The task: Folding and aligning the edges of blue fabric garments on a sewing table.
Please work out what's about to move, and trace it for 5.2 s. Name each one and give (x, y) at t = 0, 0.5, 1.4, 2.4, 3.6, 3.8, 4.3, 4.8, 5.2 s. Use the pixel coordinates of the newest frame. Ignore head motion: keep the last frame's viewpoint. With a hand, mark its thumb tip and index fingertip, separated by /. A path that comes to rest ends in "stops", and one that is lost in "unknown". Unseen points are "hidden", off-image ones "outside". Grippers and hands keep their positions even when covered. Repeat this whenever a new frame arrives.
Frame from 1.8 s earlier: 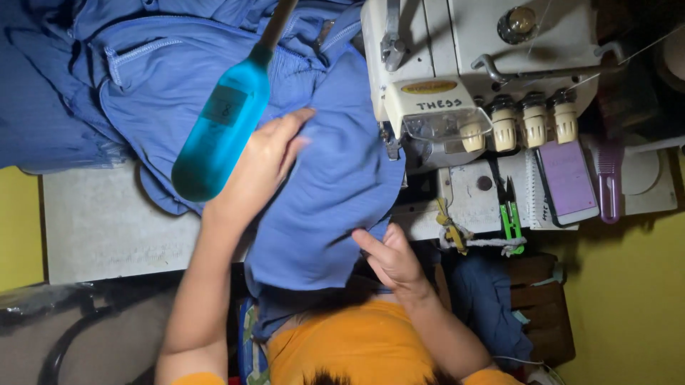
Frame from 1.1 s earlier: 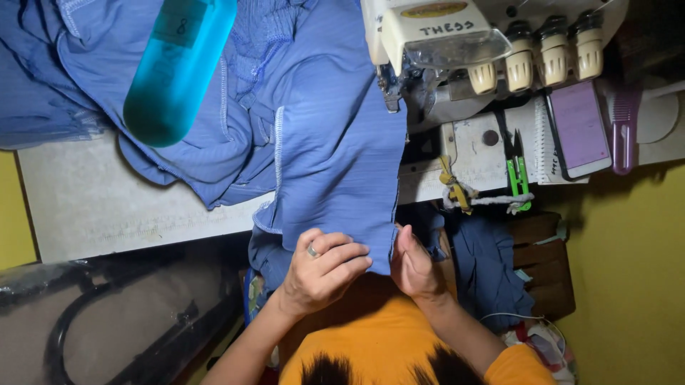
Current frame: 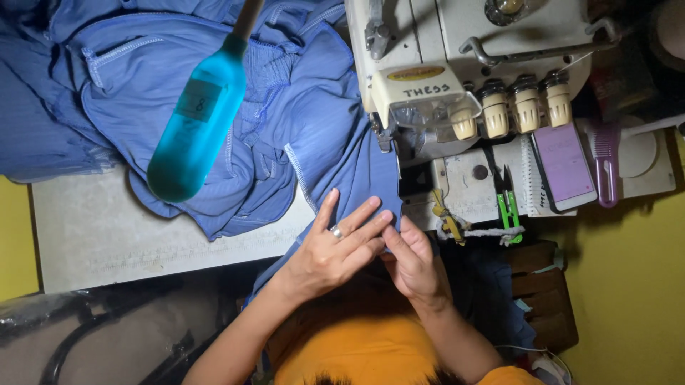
blue fabric garment: (342, 160) (333, 155) (315, 128) (313, 143) (358, 189) (355, 191) (351, 186) (346, 180) (347, 180)
left hand: (379, 246)/(385, 239) (328, 201)/(293, 176) (370, 183)/(368, 165) (324, 149)/(309, 159) (391, 244)/(404, 222) (417, 288)/(432, 281) (419, 254)/(420, 251) (380, 231)/(391, 227) (382, 236)/(400, 229)
right hand: (388, 218)/(372, 215) (393, 196)/(387, 205) (390, 191)/(382, 211) (334, 209)/(330, 211) (468, 249)/(467, 231) (439, 240)/(447, 228) (448, 297)/(410, 236) (402, 227)/(399, 226) (426, 226)/(404, 232)

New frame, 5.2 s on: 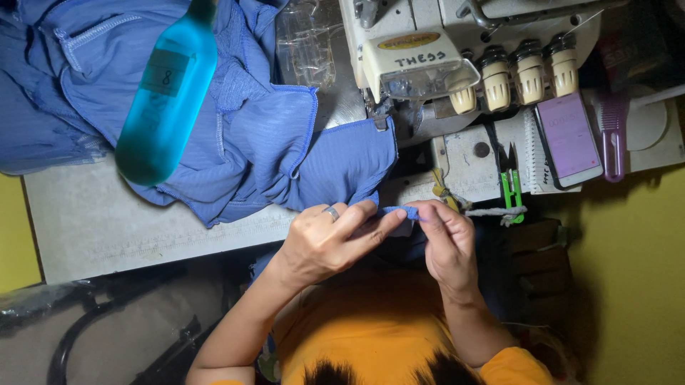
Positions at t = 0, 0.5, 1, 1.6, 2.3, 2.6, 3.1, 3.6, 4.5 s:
blue fabric garment: (342, 163) (347, 160) (333, 173) (339, 159) (315, 134) (315, 137) (325, 141) (342, 157) (304, 159)
left hand: (380, 219)/(398, 211) (364, 187)/(360, 158) (313, 174)/(300, 187) (305, 118)/(311, 95) (322, 193)/(328, 159) (318, 164)/(320, 161) (321, 153)/(329, 143) (339, 133)/(311, 113) (369, 150)/(377, 132)
right hand: (426, 208)/(404, 214) (382, 198)/(379, 203) (372, 219)/(367, 225) (372, 213)/(371, 213) (347, 188)/(347, 183) (362, 129)/(360, 136) (357, 120)/(363, 136) (383, 148)/(354, 131) (389, 167)/(391, 172)

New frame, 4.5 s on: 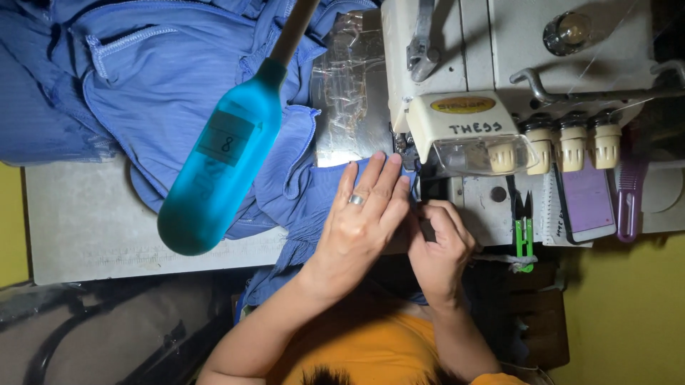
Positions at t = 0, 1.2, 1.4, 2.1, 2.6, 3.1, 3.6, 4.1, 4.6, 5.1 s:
blue fabric garment: (326, 192) (361, 183) (349, 178) (352, 185) (355, 189) (356, 185) (354, 182) (350, 200) stops
left hand: (398, 196)/(408, 179) (400, 247)/(402, 235) (401, 248)/(404, 204) (368, 243)/(381, 226) (388, 260)/(390, 250) (403, 247)/(387, 249) (399, 251)/(387, 243) (346, 231)/(318, 233) (349, 232)/(332, 234) (355, 233)/(332, 231)
right hand: (410, 208)/(412, 215) (399, 244)/(396, 220) (365, 250)/(372, 233) (382, 250)/(385, 220) (386, 254)/(391, 246) (392, 262)/(392, 250) (409, 241)/(396, 253) (412, 237)/(405, 262) (410, 238)/(405, 260) (410, 235)/(397, 255)

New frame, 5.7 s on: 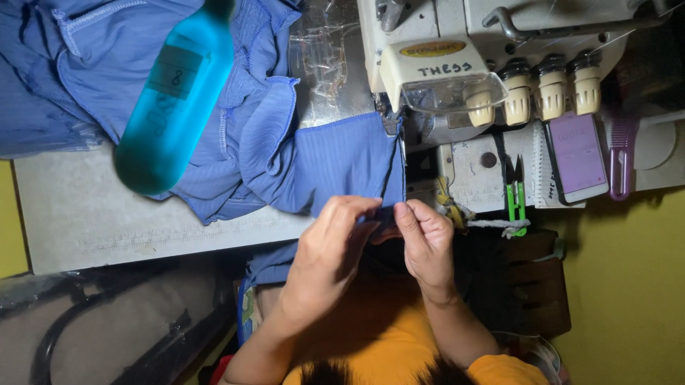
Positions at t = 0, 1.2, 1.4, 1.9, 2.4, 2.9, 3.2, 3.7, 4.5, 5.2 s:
blue fabric garment: (337, 164) (341, 166) (342, 167) (337, 146) (324, 104) (306, 106) (332, 142) (318, 128) (336, 140) (317, 100)
left hand: (372, 228)/(373, 201) (393, 228)/(395, 216) (388, 243)/(400, 228) (369, 206)/(388, 185) (372, 141)/(377, 116) (371, 128)/(351, 80) (356, 156)/(347, 139) (375, 184)/(392, 139) (394, 201)/(411, 180) (351, 168)/(376, 162)
right hand: (398, 206)/(390, 229) (410, 206)/(412, 238) (404, 211)/(405, 238) (396, 183)/(392, 208) (408, 150)/(404, 195) (368, 209)/(374, 213) (385, 248)/(375, 222) (392, 204)/(403, 189) (433, 218)/(441, 184) (409, 231)/(416, 201)

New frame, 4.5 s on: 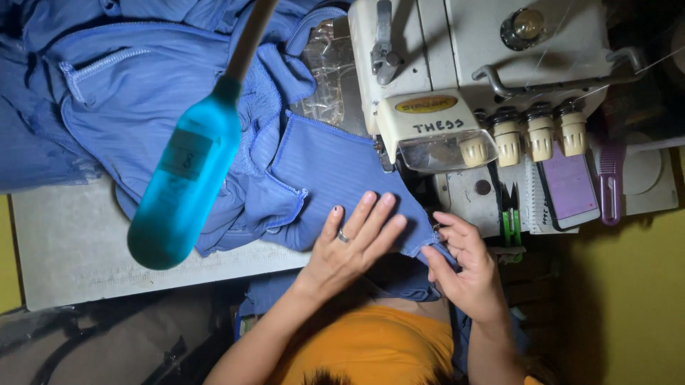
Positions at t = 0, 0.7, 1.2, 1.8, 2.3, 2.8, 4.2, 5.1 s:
blue fabric garment: (332, 176) (313, 139) (316, 120) (315, 142) (320, 145) (310, 138) (300, 118) (298, 151)
left hand: (390, 237)/(406, 218) (347, 206)/(371, 201) (341, 129)/(357, 140) (388, 328)/(373, 308) (395, 337)/(387, 328) (388, 322)/(383, 314) (353, 219)/(368, 201) (390, 286)/(386, 286)
right hand: (429, 251)/(436, 217) (405, 263)/(412, 233) (389, 256)/(383, 244) (392, 298)/(377, 281) (385, 318)/(372, 306) (385, 316)/(397, 328) (379, 250)/(378, 245) (409, 283)/(392, 254)

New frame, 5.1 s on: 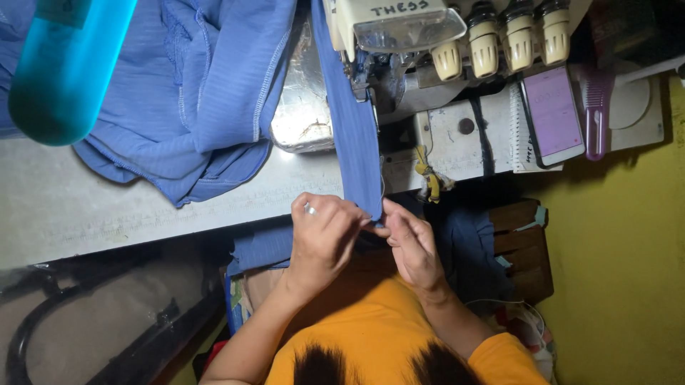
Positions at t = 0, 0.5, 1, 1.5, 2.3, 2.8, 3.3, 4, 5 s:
blue fabric garment: (262, 75) (257, 74) (255, 64) (258, 52) (156, 19) (173, 140) stops
blue fabric garment: (262, 246) (262, 246) (262, 246) (262, 246) (262, 246) (262, 246) (314, 239) (359, 237) (370, 252)
left hand: (367, 217)/(363, 219) (357, 230)/(361, 229) (363, 226)/(355, 210) (344, 143)/(335, 101) (252, 51)/(179, 14) (260, 127)/(255, 107) (349, 242)/(351, 228) (323, 255)/(318, 249) (357, 288)/(355, 282)
right hand: (387, 216)/(370, 190) (374, 229)/(376, 203) (370, 229)/(384, 195) (360, 162)/(362, 137) (389, 205)/(381, 189) (378, 212)/(367, 201) (361, 242)/(360, 231) (433, 251)/(439, 244) (402, 252)/(385, 284)

